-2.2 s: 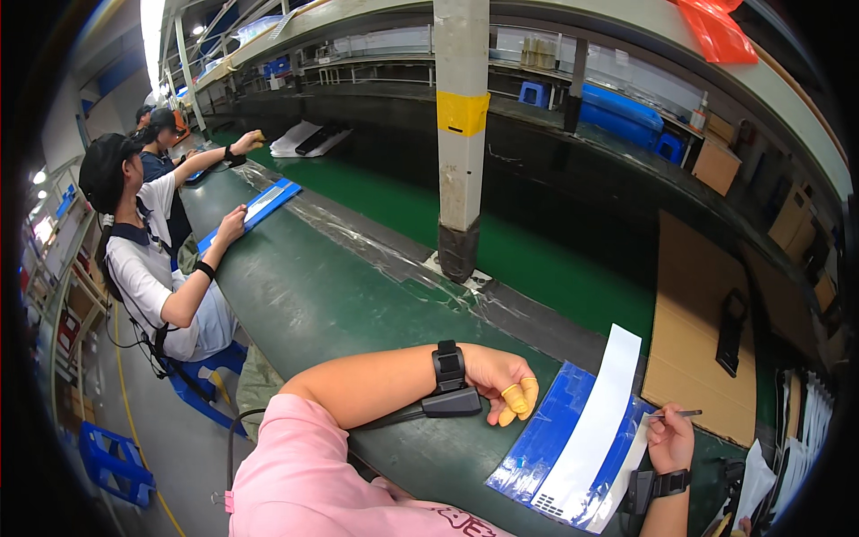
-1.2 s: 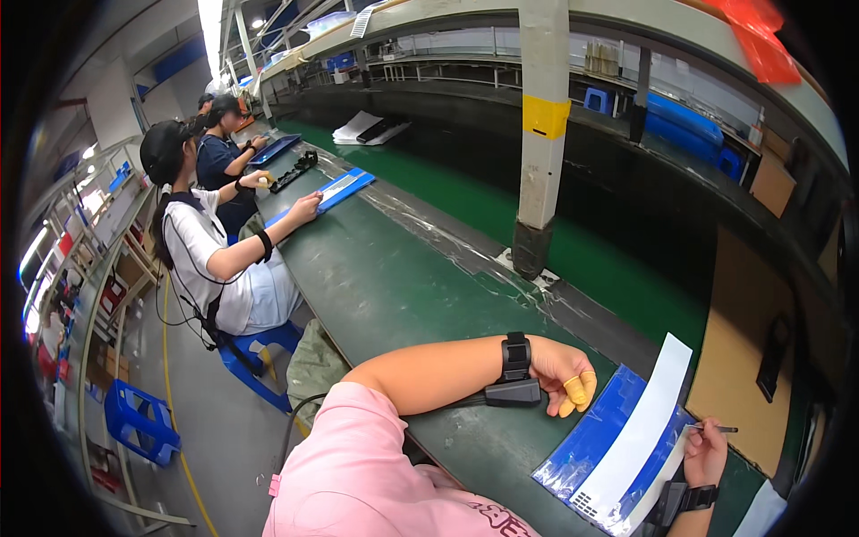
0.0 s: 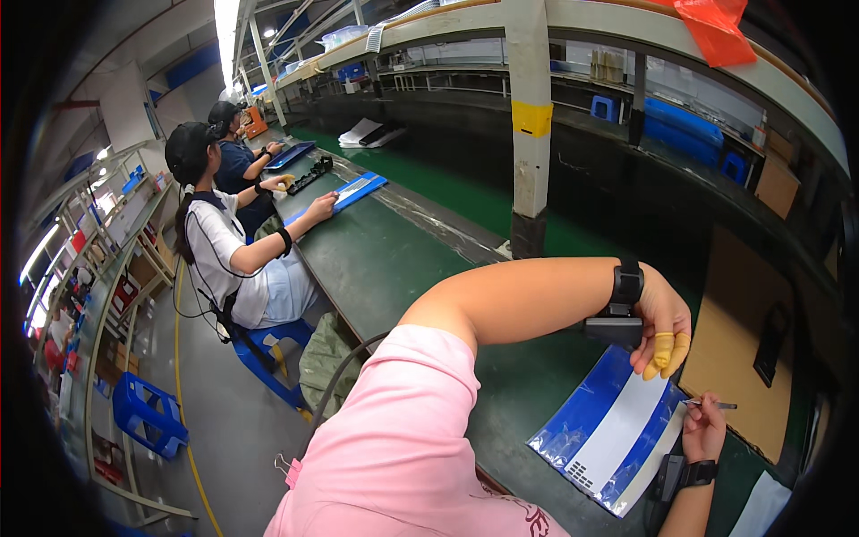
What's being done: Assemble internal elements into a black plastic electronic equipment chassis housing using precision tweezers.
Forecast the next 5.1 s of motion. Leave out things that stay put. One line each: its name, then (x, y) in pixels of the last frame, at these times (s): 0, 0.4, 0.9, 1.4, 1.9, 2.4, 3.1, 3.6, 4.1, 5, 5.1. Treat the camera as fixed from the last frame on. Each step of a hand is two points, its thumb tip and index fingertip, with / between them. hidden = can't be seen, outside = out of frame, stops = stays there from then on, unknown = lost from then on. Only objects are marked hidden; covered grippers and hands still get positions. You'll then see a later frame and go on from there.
metal tweezers: (711, 404) (708, 403) (697, 402) (713, 434) (720, 416) (704, 428) (697, 461) (678, 470) (668, 474) (630, 490) (631, 489)
black plastic chassis housing: (772, 344) (772, 344) (772, 344) (768, 337) (697, 316) (579, 317) (583, 326) (580, 331) (582, 340) (594, 373) (593, 372)
left hand: (660, 365)/(660, 376) (641, 378)/(640, 388) (717, 293)/(718, 291) (761, 339)/(749, 335) (695, 304)/(695, 302) (577, 322)/(584, 314) (567, 320)/(582, 321) (569, 315)/(581, 320) (567, 328)/(580, 330) (566, 352)/(583, 359) (565, 352)/(581, 357)
right hand: (708, 397)/(708, 395) (708, 398)/(709, 396) (684, 404)/(680, 395) (698, 461)/(690, 449) (714, 425)/(706, 412) (693, 421)/(687, 416) (694, 462)/(695, 442) (673, 462)/(673, 452) (658, 468)/(659, 459) (613, 480)/(619, 481) (612, 479)/(620, 480)

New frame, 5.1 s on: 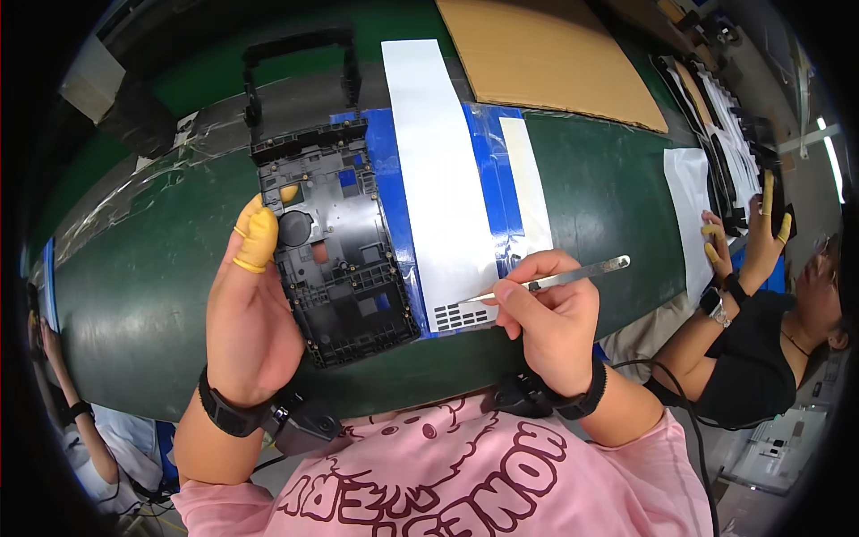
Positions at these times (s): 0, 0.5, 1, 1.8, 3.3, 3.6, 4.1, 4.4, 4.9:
metal tweezers: (544, 282) (543, 281) (464, 284) (458, 281) (587, 259) (435, 252) (447, 256) (437, 252) (439, 250)
black plastic chassis housing: (322, 199) (311, 210) (319, 220) (305, 227) (299, 237) (275, 219) (293, 224) (286, 222) (285, 227)
left hand: (258, 214)/(294, 189) (254, 216)/(290, 188) (275, 231)/(318, 191) (311, 271)/(314, 188) (289, 216)/(314, 172) (251, 223)/(295, 181) (269, 230)/(311, 189) (267, 228)/(308, 187) (253, 224)/(308, 188)
right hand: (506, 289)/(516, 280) (513, 288)/(522, 276) (413, 298)/(419, 273) (410, 295)/(416, 270) (556, 254)/(562, 235) (395, 269)/(403, 231) (394, 274)/(398, 244) (389, 268)/(392, 238) (385, 266)/(388, 236)

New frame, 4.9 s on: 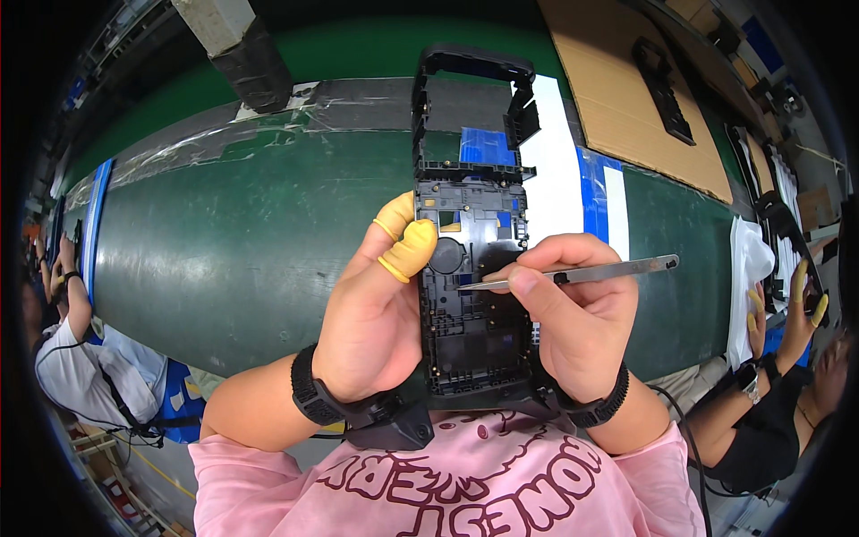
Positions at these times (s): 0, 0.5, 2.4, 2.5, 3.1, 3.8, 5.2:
metal tweezers: (569, 275) (566, 273) (700, 256) (697, 254) (701, 250) (702, 252) (736, 295)
black plastic chassis housing: (471, 226) (470, 223) (384, 120) (383, 125) (390, 127) (183, 53) (183, 53)
black plastic chassis housing: (663, 91) (663, 91) (663, 91) (663, 91) (663, 91) (663, 91) (645, 80)
left hand: (419, 212)/(459, 193) (417, 213)/(458, 191) (418, 212)/(369, 99) (417, 207)/(366, 92) (410, 216)/(367, 98) (484, 40)/(480, 8) (592, 35)/(572, 11)
right hand: (521, 278)/(529, 254) (520, 278)/(528, 255) (693, 244)/(690, 234) (693, 245)/(690, 235) (693, 240)/(691, 226) (694, 240)/(693, 231) (722, 283)/(727, 273)

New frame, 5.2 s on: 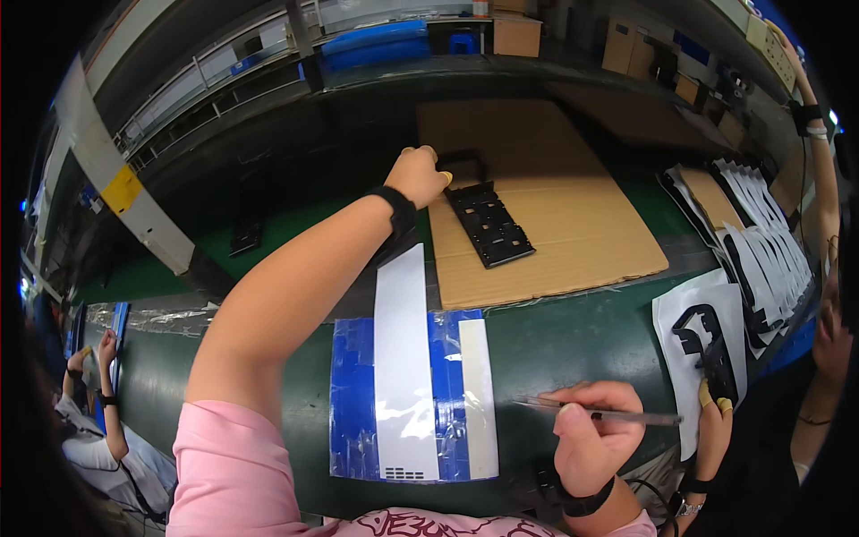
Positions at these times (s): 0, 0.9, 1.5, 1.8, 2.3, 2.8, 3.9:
metal tweezers: (600, 412) (568, 346) (569, 339) (586, 326) (583, 324) (563, 383) (458, 464)
black plastic chassis housing: (481, 211) (443, 188) (242, 350) (214, 365) (195, 365) (217, 390) (283, 380)
left hand: (449, 174)/(430, 157) (425, 164)/(421, 171) (280, 335)/(297, 329) (262, 341)/(269, 331) (270, 359)/(276, 325) (283, 395)/(282, 356) (239, 374)/(270, 351)
right hand: (569, 408)/(584, 391) (545, 340)/(546, 338) (559, 331)/(556, 327) (584, 317)/(574, 310) (580, 315)/(574, 307) (562, 379)/(559, 369) (436, 464)/(443, 456)

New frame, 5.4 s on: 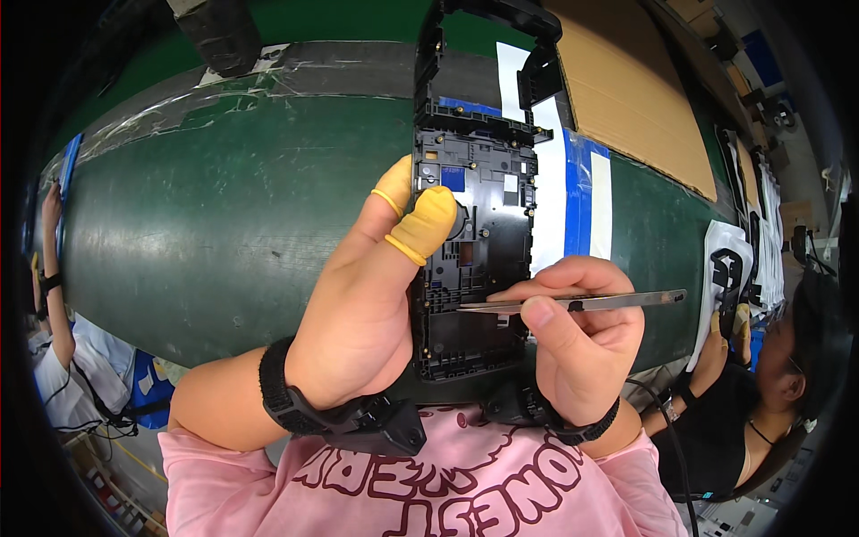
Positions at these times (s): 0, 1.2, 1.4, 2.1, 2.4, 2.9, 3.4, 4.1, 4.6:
metal tweezers: (572, 303) (586, 319) (584, 322) (586, 271) (573, 272) (576, 272) (575, 270) (576, 268) (692, 218)
black plastic chassis housing: (476, 195) (424, 164) (430, 166) (485, 198) (477, 199) (481, 194) (480, 194) (478, 195) (476, 180)
left hand: (436, 182)/(466, 153) (352, 147)/(393, 114) (340, 143)/(407, 125) (425, 177)/(462, 148) (426, 191)/(462, 167) (428, 192)/(461, 164) unknown
right hand: (537, 309)/(544, 272) (552, 317)/(558, 305) (549, 320)/(553, 305) (551, 278)/(561, 242) (544, 278)/(552, 243) (542, 281)/(550, 243) (540, 276)/(545, 241) (542, 272)/(548, 243) (682, 209)/(676, 186)

